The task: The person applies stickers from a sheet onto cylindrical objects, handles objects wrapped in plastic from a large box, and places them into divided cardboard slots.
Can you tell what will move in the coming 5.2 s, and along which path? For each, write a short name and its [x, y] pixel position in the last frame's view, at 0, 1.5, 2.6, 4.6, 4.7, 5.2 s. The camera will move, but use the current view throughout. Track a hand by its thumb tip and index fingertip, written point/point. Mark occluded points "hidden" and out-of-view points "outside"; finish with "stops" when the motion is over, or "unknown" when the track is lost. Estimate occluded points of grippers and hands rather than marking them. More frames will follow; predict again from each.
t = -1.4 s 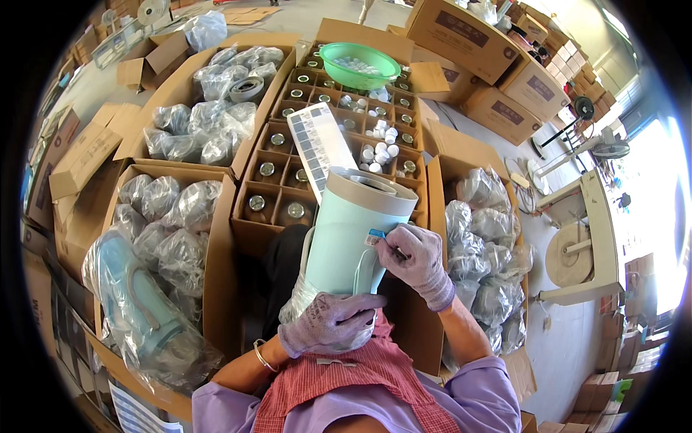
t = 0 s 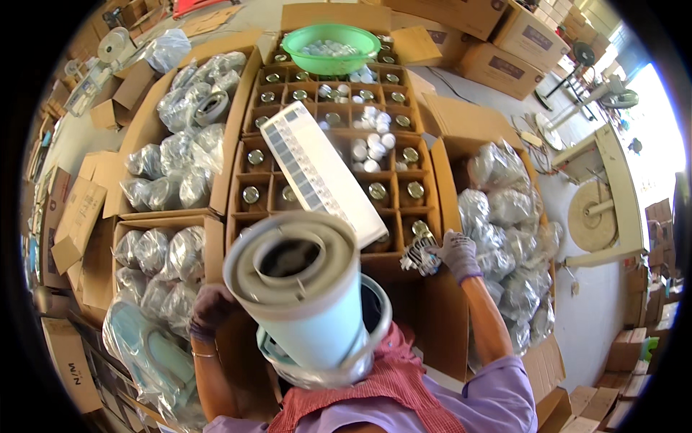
light blue thermos jug in plastic bag: [311, 303] [311, 303] [325, 307] [316, 274] [309, 296] [112, 172]
white sheet of labels: [321, 175] [314, 169] [285, 161] stops
wad of peeled stickers: [421, 255] hidden hidden [403, 296] [403, 296] hidden
small scraper knife: hidden [324, 122] [389, 277] hidden hidden hidden
grey and white label: hidden [298, 124] [330, 273] hidden hidden hidden
left hand: [219, 293]/[235, 294] [302, 171]/[281, 145] [264, 240]/[288, 206] [289, 340]/[294, 339] [264, 343]/[264, 338] [106, 218]/[113, 204]
right hand: [421, 246]/[441, 240] [314, 122]/[316, 121] [356, 271]/[362, 266] [341, 151]/[339, 163] [347, 160]/[347, 170] [277, 130]/[277, 135]

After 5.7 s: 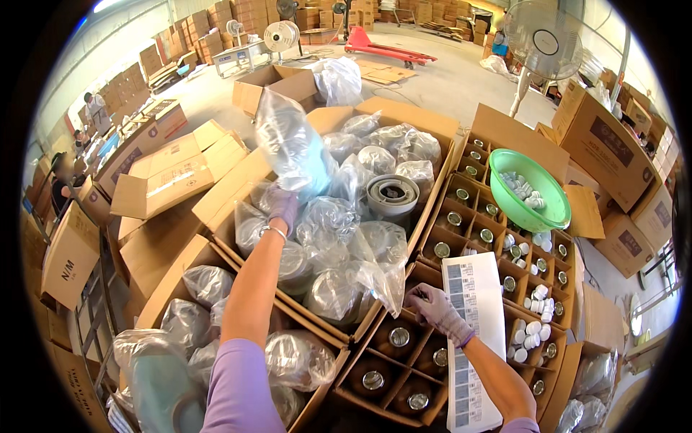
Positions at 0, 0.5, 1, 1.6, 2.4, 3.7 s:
light blue thermos jug in plastic bag: [294, 152] [310, 196] [289, 207] [289, 207] [289, 207] hidden
pink thermos jug in plastic bag: hidden hidden hidden [308, 174] [316, 195] [428, 403]
left hand: [296, 187]/[290, 181] [318, 204]/[319, 197] [324, 165]/[326, 141] [285, 196]/[287, 181] [281, 204]/[285, 190] [422, 395]/[442, 384]
right hand: [408, 297]/[407, 298] [416, 237]/[418, 232] [345, 187]/[338, 169] [358, 147]/[352, 144] [319, 175]/[319, 173] unknown

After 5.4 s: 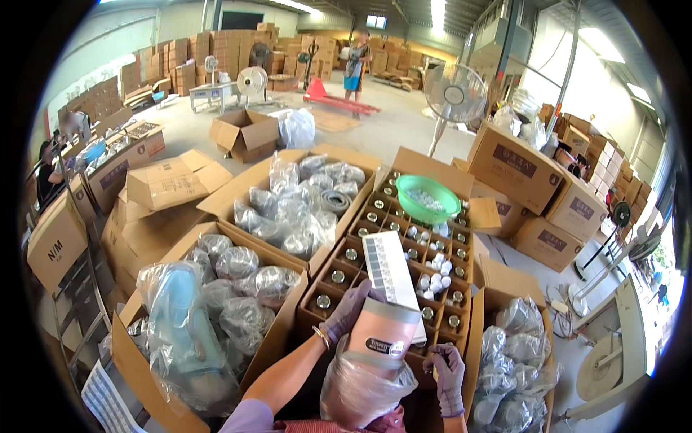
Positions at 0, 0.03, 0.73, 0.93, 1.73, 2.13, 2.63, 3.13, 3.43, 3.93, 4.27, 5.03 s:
small scraper knife: hidden hidden [408, 366] [407, 367] hidden hidden hidden [412, 342] [402, 346] [415, 348] [409, 357] [397, 358]
blue and white barcode sticker: hidden hidden hidden hidden hidden hidden [370, 331] [370, 331] [394, 340] [398, 342] [392, 345] [387, 347]
left hand: [375, 290]/[375, 300] [374, 287]/[378, 301] [363, 286]/[371, 303] [367, 297]/[364, 298] [364, 293]/[379, 299] [349, 345]/[354, 338] [363, 394]/[371, 384] [385, 403]/[395, 392] [388, 404]/[399, 394] [385, 411]/[398, 402] [381, 413]/[390, 405] [374, 408]/[383, 403]
right hand: [435, 359]/[438, 351] [434, 355]/[436, 347] [412, 357]/[407, 357] [409, 355]/[405, 358] [388, 412]/[393, 405] [452, 363]/[449, 377] [447, 360]/[444, 358] [411, 343]/[410, 349] [399, 353]/[407, 343] [400, 346]/[410, 345] [396, 354]/[405, 352] [392, 350]/[400, 354]

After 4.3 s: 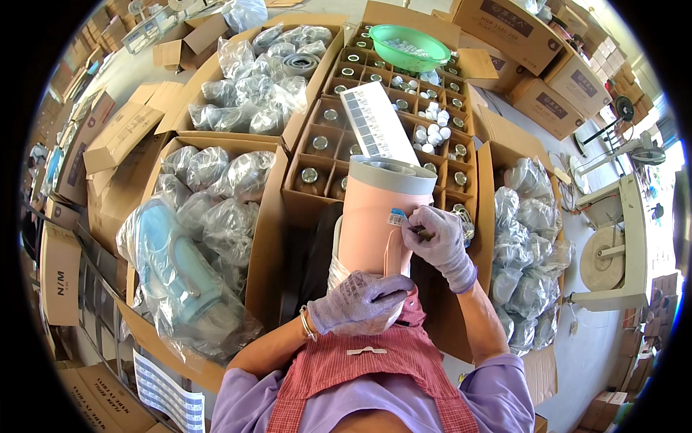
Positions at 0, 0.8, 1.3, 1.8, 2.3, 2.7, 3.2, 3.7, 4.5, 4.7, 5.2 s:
pink thermos jug in plastic bag: [378, 236] [378, 238] [372, 240] [357, 237] [360, 214] stops
white sheet of labels: [377, 130] [377, 130] [377, 130] [377, 130] [394, 141] [388, 146] [395, 143] [394, 139] stops
small scraper knife: [419, 231] [405, 234] hidden hidden hidden hidden hidden hidden hidden [403, 184] hidden
blue and white barcode sticker: [397, 216] [391, 220] [426, 206] hidden hidden hidden hidden hidden hidden hidden hidden
left hand: [397, 304]/[406, 293] [388, 299]/[397, 291] [362, 287]/[370, 279] [319, 287]/[326, 285] [274, 229]/[280, 229] [355, 171]/[356, 180] [368, 165]/[376, 176] [376, 168]/[384, 173] [381, 161]/[390, 169] [383, 160]/[392, 169] [377, 156]/[390, 162]
right hand: [403, 228]/[413, 225] [397, 224]/[408, 229] [436, 212]/[438, 217] [458, 237]/[474, 237] [431, 195]/[432, 190] [406, 191]/[421, 182] [412, 183]/[413, 185] [394, 196]/[402, 176] [394, 194]/[400, 175] [396, 187]/[401, 174] [399, 185]/[402, 173]

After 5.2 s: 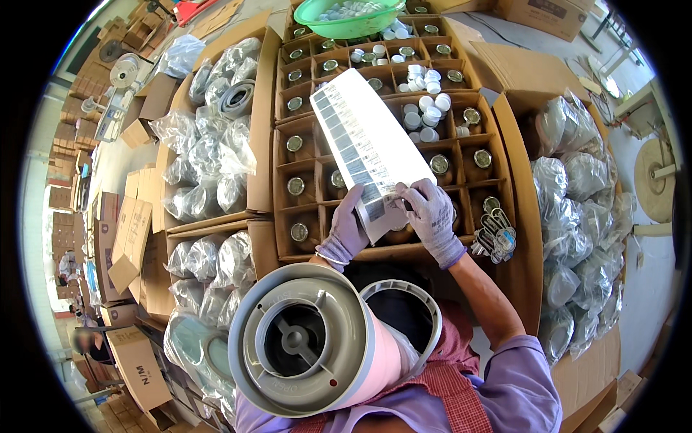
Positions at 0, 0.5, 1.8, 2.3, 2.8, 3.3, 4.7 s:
pink thermos jug in plastic bag: [327, 342] [327, 342] [371, 347] [372, 349] [374, 316] [393, 351] [575, 135]
grey and white label: [384, 205] [384, 203] [378, 309] [382, 309] [357, 307] hidden hidden
left hand: [360, 185]/[383, 179] [360, 185]/[381, 176] [302, 280]/[312, 246] [366, 310]/[314, 253] [312, 278]/[311, 248] [377, 333]/[372, 296] [327, 213]/[328, 190]
right hand: [404, 205]/[401, 192] [404, 207]/[403, 201] [412, 299]/[412, 299] [406, 297]/[412, 293] [432, 330]/[430, 308] [335, 191]/[349, 166] [586, 167]/[586, 170]

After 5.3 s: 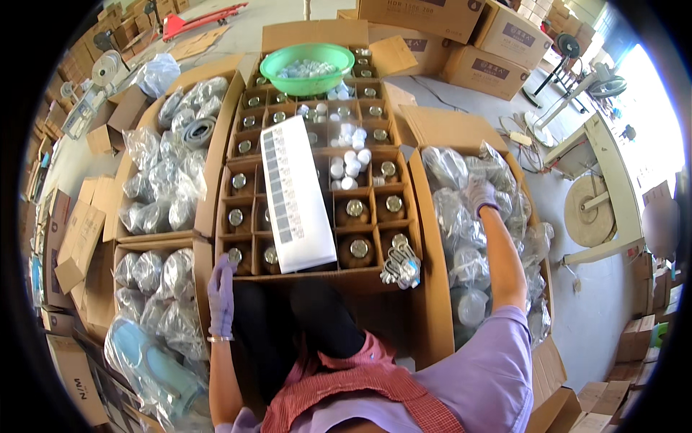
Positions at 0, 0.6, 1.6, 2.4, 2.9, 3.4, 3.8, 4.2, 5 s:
light blue thermos jug in plastic bag: [154, 373] [154, 373] [154, 373] [154, 373] [154, 373] [154, 373] [163, 372] [157, 362] [137, 354]
wad of peeled stickers: [401, 264] [399, 263] [166, 296] [191, 346] [59, 287] [50, 317] [50, 317] [50, 317] hidden
left hand: [224, 267]/[225, 256] [243, 277]/[241, 265] [183, 283]/[182, 263] [203, 323]/[205, 307] [87, 294]/[86, 281] [129, 378]/[122, 365] [171, 395]/[166, 387] [179, 385]/[171, 376] [168, 368]/[157, 363]
right hand: [463, 189]/[470, 184] [398, 268]/[403, 261] [313, 294]/[309, 253] [241, 303]/[236, 279] [289, 296]/[288, 290] [275, 328]/[274, 322] [250, 406]/[229, 370] [208, 372]/[208, 359] [170, 373]/[165, 345]

